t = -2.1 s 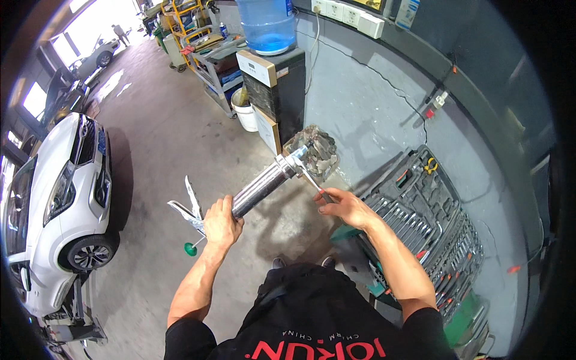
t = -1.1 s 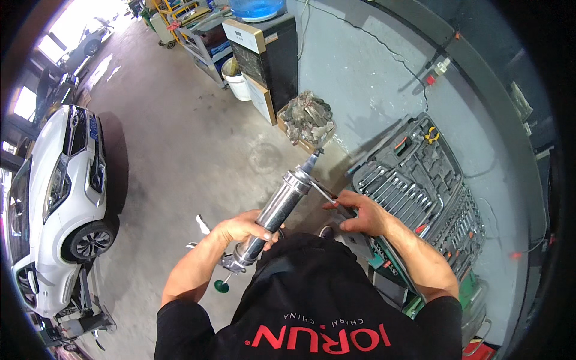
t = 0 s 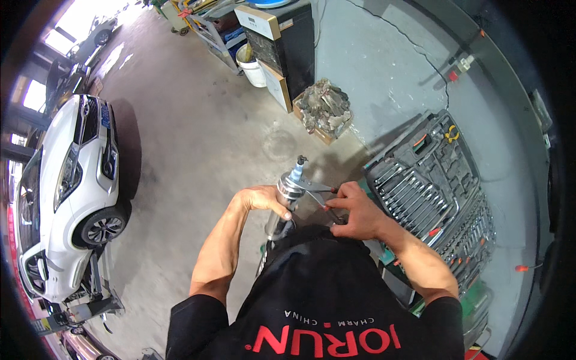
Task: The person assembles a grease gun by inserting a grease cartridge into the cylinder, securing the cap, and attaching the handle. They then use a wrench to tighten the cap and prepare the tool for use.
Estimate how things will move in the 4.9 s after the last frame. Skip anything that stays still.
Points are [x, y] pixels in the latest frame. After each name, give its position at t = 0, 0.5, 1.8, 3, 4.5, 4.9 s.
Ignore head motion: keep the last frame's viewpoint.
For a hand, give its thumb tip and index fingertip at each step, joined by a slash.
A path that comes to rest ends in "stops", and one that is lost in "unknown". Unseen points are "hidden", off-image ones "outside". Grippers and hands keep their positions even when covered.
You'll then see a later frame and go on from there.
chrome grease/caulking gun with green plunger knob: [279, 219] [265, 209] [272, 185] [296, 155] [292, 150] [287, 156]
slip-joint pliers with dark handles: [320, 194] [319, 195] [324, 175] [438, 178] stops
white plastic nozzle with black tip: [298, 170] [305, 166] [305, 146] [244, 102] [221, 93] [226, 88]
left hand: [289, 218]/[294, 207] [287, 208]/[275, 191] [297, 173]/[282, 152] [278, 114]/[264, 107] [245, 89]/[246, 94] [250, 91]/[253, 88]
right hand: [335, 228]/[327, 206] [327, 226]/[317, 207] [336, 210]/[323, 188] [308, 189]/[314, 158] [309, 194]/[322, 158] [306, 204]/[316, 182]

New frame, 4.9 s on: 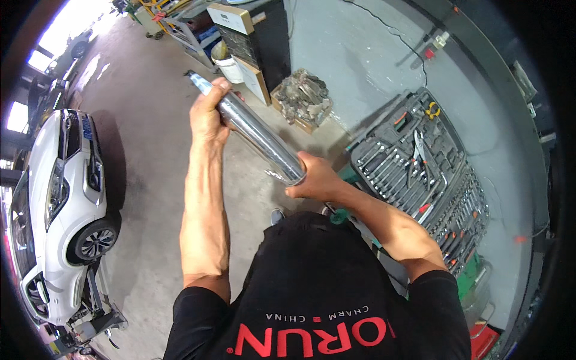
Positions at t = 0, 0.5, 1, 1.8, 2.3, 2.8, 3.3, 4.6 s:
chrome grease/caulking gun with green plunger knob: [265, 143] [279, 129] [282, 136] [264, 173] [254, 185] [231, 198] [259, 210] [252, 211]
slip-joint pliers with dark handles: [420, 155] [420, 155] [418, 156] [378, 150] [319, 160] [299, 169] [303, 184] [300, 193]
white plastic nozzle with black tip: [200, 82] [233, 55] [290, 64] [284, 107] [279, 134] [289, 147] [291, 157] [289, 165]
left hand: [223, 82]/[227, 80] [246, 66]/[254, 65] [309, 91]/[283, 78] [297, 135]/[272, 118] [284, 159]/[265, 139] [282, 172]/[268, 150] [288, 187]/[274, 166] [281, 192]/[268, 169]
right hand: [290, 189]/[297, 167] [287, 185]/[304, 168] [407, 178]/[427, 164] [381, 178]/[375, 166] [331, 187]/[322, 183] [304, 203]/[299, 187] [315, 220]/[308, 201] [317, 230]/[305, 210]

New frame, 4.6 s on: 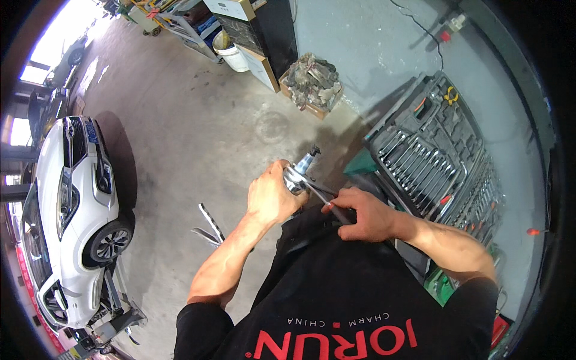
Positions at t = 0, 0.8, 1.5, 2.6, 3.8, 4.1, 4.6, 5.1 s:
chrome grease/caulking gun with green plunger knob: [270, 212] [258, 239] [234, 207] [243, 264] [240, 239] [258, 222] [254, 216] [279, 217]
slip-joint pliers with dark handles: [322, 194] [318, 200] [307, 161] [325, 223] [311, 197] [317, 186] [318, 192] [325, 190]
white plastic nozzle with black tip: [307, 161] [296, 174] [278, 128] [290, 208] [287, 172] [299, 158] [295, 172] [312, 163]
left hand: [300, 191]/[285, 166] [270, 211]/[303, 201] [269, 185]/[281, 158] [241, 242]/[296, 248] [263, 209]/[288, 204] [292, 194]/[289, 171] [285, 212]/[293, 189] [312, 204]/[296, 169]
right hand: [341, 233]/[327, 211] [359, 239]/[335, 219] [347, 208]/[323, 181] [369, 248]/[340, 230] [350, 227]/[323, 210] [333, 219]/[322, 200] [345, 227]/[330, 206] [344, 226]/[335, 195]

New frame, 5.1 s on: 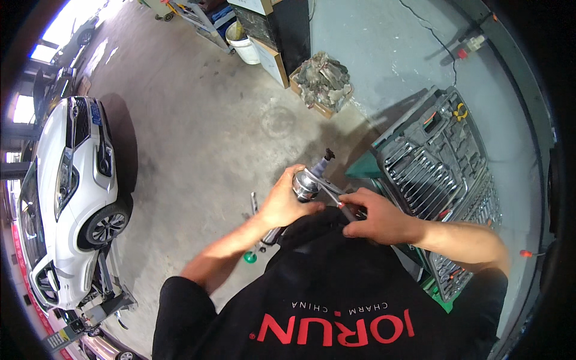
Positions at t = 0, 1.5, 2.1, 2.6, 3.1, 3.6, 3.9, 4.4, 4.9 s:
chrome grease/caulking gun with green plunger knob: [284, 216] [311, 163] [319, 170] [315, 177] [308, 172] [291, 164] [306, 156] [421, 156] [491, 170]
slip-joint pliers with dark handles: [334, 195] [460, 183] stops
white plastic nozzle with black tip: [321, 166] [358, 140] [368, 145] [345, 161] [339, 157] [333, 152] [359, 166] [441, 258] [456, 230]
left hand: [318, 206]/[305, 170] [345, 171]/[325, 142] [337, 189]/[326, 153] [330, 194]/[324, 157] [322, 190]/[313, 155] [312, 180]/[293, 146] [322, 172]/[312, 137] [422, 212]/[445, 203] [494, 187]/[504, 153]
right hand: [348, 232]/[341, 200] [358, 146]/[357, 143] [374, 133]/[367, 148] [350, 144]/[341, 159] [338, 138]/[337, 156] [336, 147]/[323, 140] [362, 168]/[361, 164] [444, 267]/[443, 263] [451, 235]/[461, 233]

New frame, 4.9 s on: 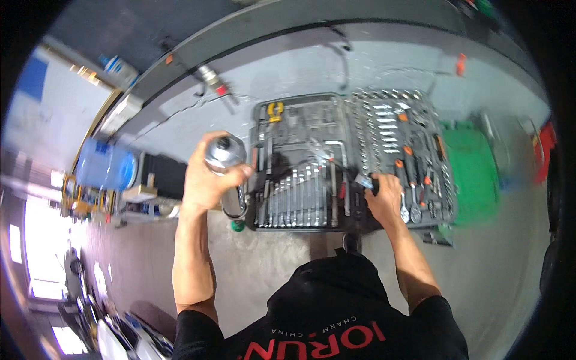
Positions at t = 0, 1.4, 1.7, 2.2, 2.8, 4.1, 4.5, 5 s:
chrome grease/caulking gun with green plunger knob: [229, 180] [185, 227] [189, 224] [187, 221] [166, 236] [209, 221] [210, 234] [215, 238]
left hand: [252, 175]/[235, 143] [131, 235]/[136, 235] [133, 231]/[138, 232] [130, 226]/[138, 227] [127, 227]/[134, 226] [143, 276]/[146, 263] [148, 291]/[147, 279] [156, 291]/[152, 282]
right hand: [369, 189]/[373, 176] [251, 224]/[257, 237] [256, 223]/[259, 234] [254, 220]/[256, 230] [246, 236]/[250, 247] [246, 208]/[243, 219] [239, 217]/[237, 227] [241, 224]/[242, 231]

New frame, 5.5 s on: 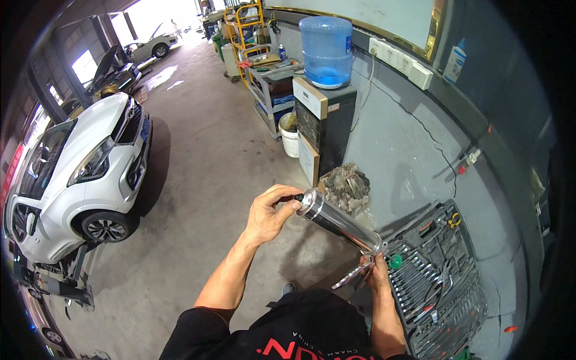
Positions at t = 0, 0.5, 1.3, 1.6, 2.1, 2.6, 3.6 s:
chrome grease/caulking gun with green plunger knob: [345, 227] [345, 229] [354, 222] [377, 209] [368, 224] [467, 342] [414, 234]
white plastic nozzle with black tip: hidden hidden hidden hidden hidden [429, 306] [330, 263]
left hand: [299, 204]/[300, 192] [295, 210]/[296, 188] [321, 218]/[310, 176] [254, 188]/[309, 179] [312, 198]/[328, 203] [414, 313]/[429, 302] [337, 265]/[332, 268]
right hand: [382, 251]/[366, 254] [378, 251]/[360, 254] [387, 252]/[366, 259] [398, 255]/[380, 255] [391, 276]/[379, 273] outside [426, 278]/[417, 278]

